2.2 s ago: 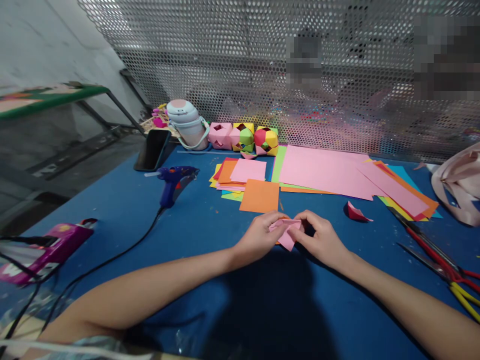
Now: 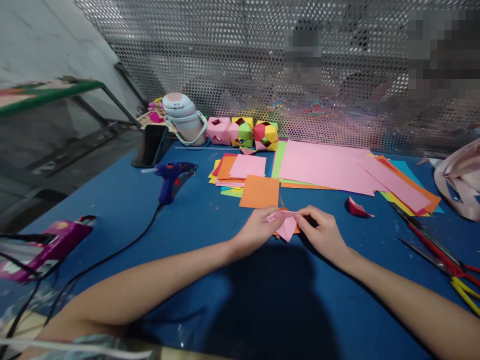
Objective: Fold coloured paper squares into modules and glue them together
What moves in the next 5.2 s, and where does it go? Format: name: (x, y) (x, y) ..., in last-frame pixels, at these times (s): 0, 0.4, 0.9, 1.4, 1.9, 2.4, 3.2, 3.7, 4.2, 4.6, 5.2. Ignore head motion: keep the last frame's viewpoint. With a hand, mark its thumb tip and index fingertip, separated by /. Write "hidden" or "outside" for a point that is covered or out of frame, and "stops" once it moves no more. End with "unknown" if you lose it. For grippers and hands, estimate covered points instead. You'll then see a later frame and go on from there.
pink folded paper module: (285, 224) (285, 225) (283, 228) (286, 229) (287, 231) (285, 227) (213, 236) (183, 272) (152, 255) (231, 229) (235, 231)
orange folded paper module: (293, 227) (292, 228) (289, 221) (293, 234) (296, 237) (292, 237) (222, 247) (192, 285) (167, 263) (241, 236) (246, 234)
blue hot glue gun: (172, 176) (172, 176) (172, 176) (172, 176) (172, 176) (172, 176) (172, 176) (175, 171) (240, 189) (286, 244) (265, 241)
left hand: (284, 219)/(286, 225) (285, 219)/(287, 222) (285, 219)/(285, 216) (290, 220)/(292, 219) (287, 215)/(292, 223) (287, 219)/(287, 219) (204, 228)/(211, 218) (177, 264)/(183, 254) (143, 251)/(153, 231) (227, 229)/(235, 217) (234, 228)/(245, 217)
right hand: (298, 217)/(296, 222) (296, 218)/(294, 222) (291, 221)/(290, 225) (294, 218)/(294, 225) (293, 218)/(292, 222) (289, 218)/(288, 219) (196, 188)/(201, 180) (163, 180)/(181, 178) (234, 205)/(233, 213) (277, 260)/(275, 253) (267, 252)/(270, 257)

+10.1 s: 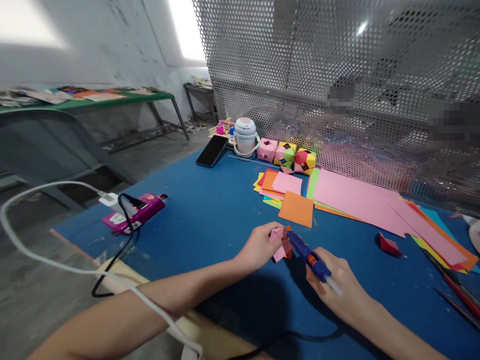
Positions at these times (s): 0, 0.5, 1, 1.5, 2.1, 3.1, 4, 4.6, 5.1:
pink folded paper module: (278, 244) (276, 234) (277, 237) (293, 272) (299, 291) (296, 300) (294, 281) (292, 289) (290, 274)
orange folded paper module: (288, 247) (283, 242) (284, 245) (299, 286) (309, 307) (308, 316) (302, 287) (302, 300) (298, 285)
blue hot glue gun: (310, 258) (325, 249) stops
left hand: (279, 239)/(289, 235) (274, 234)/(282, 226) (278, 236)/(282, 229) (290, 266)/(294, 259) (296, 270)/(299, 276) (300, 277)/(299, 286) (289, 273)/(286, 267) (300, 272)/(305, 278) (295, 260)/(298, 262)
right hand: (311, 268)/(315, 274) (315, 258)/(315, 261) (320, 261)/(328, 259) (308, 283)/(308, 261) (310, 277)/(306, 279) (307, 281)/(301, 290) (306, 272)/(308, 287) (306, 276)/(302, 281) (359, 292)/(349, 280)

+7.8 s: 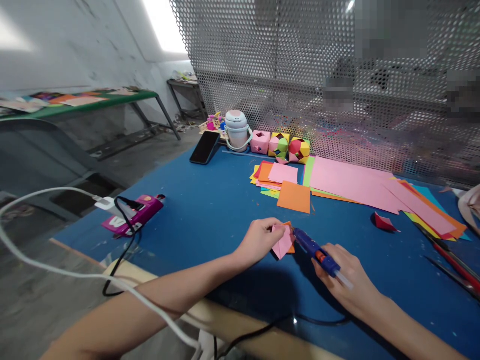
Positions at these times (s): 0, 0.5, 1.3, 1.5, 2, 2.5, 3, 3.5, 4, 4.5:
pink folded paper module: (282, 242) (282, 245) (282, 236) (281, 231) (282, 234) (292, 255) (294, 255) (296, 262) (294, 263) (291, 259)
orange folded paper module: (290, 243) (290, 246) (290, 241) (290, 237) (291, 239) (303, 261) (306, 263) (304, 271) (306, 271) (303, 263)
blue hot glue gun: (318, 254) (314, 257) (327, 249) (339, 241) (338, 226) stops
left hand: (285, 228)/(287, 237) (287, 230)/(289, 238) (283, 224)/(287, 230) (283, 221)/(283, 225) (283, 223)/(284, 227) (296, 239)/(294, 247) (292, 239)/(294, 243) (293, 243)/(299, 249) (293, 243)/(295, 250) (291, 241)/(290, 246)
right hand: (317, 262)/(318, 264) (316, 265)/(316, 267) (321, 256)/(324, 262) (329, 248)/(326, 245) (337, 240)/(351, 250) (302, 243)/(302, 240) (303, 243)/(302, 242) (306, 236)/(308, 248) (299, 243)/(300, 252) (301, 238)/(298, 246)

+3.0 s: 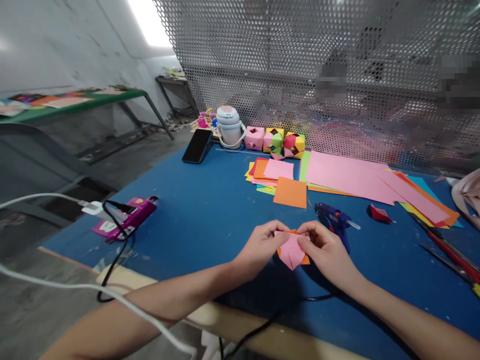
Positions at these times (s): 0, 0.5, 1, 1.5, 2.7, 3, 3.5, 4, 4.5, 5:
pink folded paper module: (291, 250) (293, 257) (291, 258) (288, 255) (288, 251) (288, 253) (281, 229) (280, 230) (279, 238) (279, 241)
orange folded paper module: (303, 258) (301, 266) (303, 266) (300, 258) (294, 259) (294, 260) (286, 226) (283, 228) (285, 234) (287, 237)
blue hot glue gun: (334, 219) (334, 219) (334, 219) (334, 219) (334, 219) (334, 219) (334, 219) (334, 220) (321, 252) (315, 254)
left hand: (289, 235)/(291, 238) (289, 239)/(296, 244) (289, 239)/(292, 246) (287, 237)/(286, 241) (292, 235)/(299, 238) (292, 233)/(301, 238) (283, 225)/(286, 222) (286, 223)/(283, 222) (286, 228)/(286, 230) (285, 230)/(288, 236)
right hand: (299, 238)/(298, 238) (302, 231)/(304, 243) (296, 238)/(297, 247) (297, 234)/(295, 242) (296, 238)/(296, 247) (296, 239)/(295, 248) (348, 265)/(348, 268) (328, 227)/(329, 227) (316, 259)/(320, 263) (314, 259)/(315, 261)

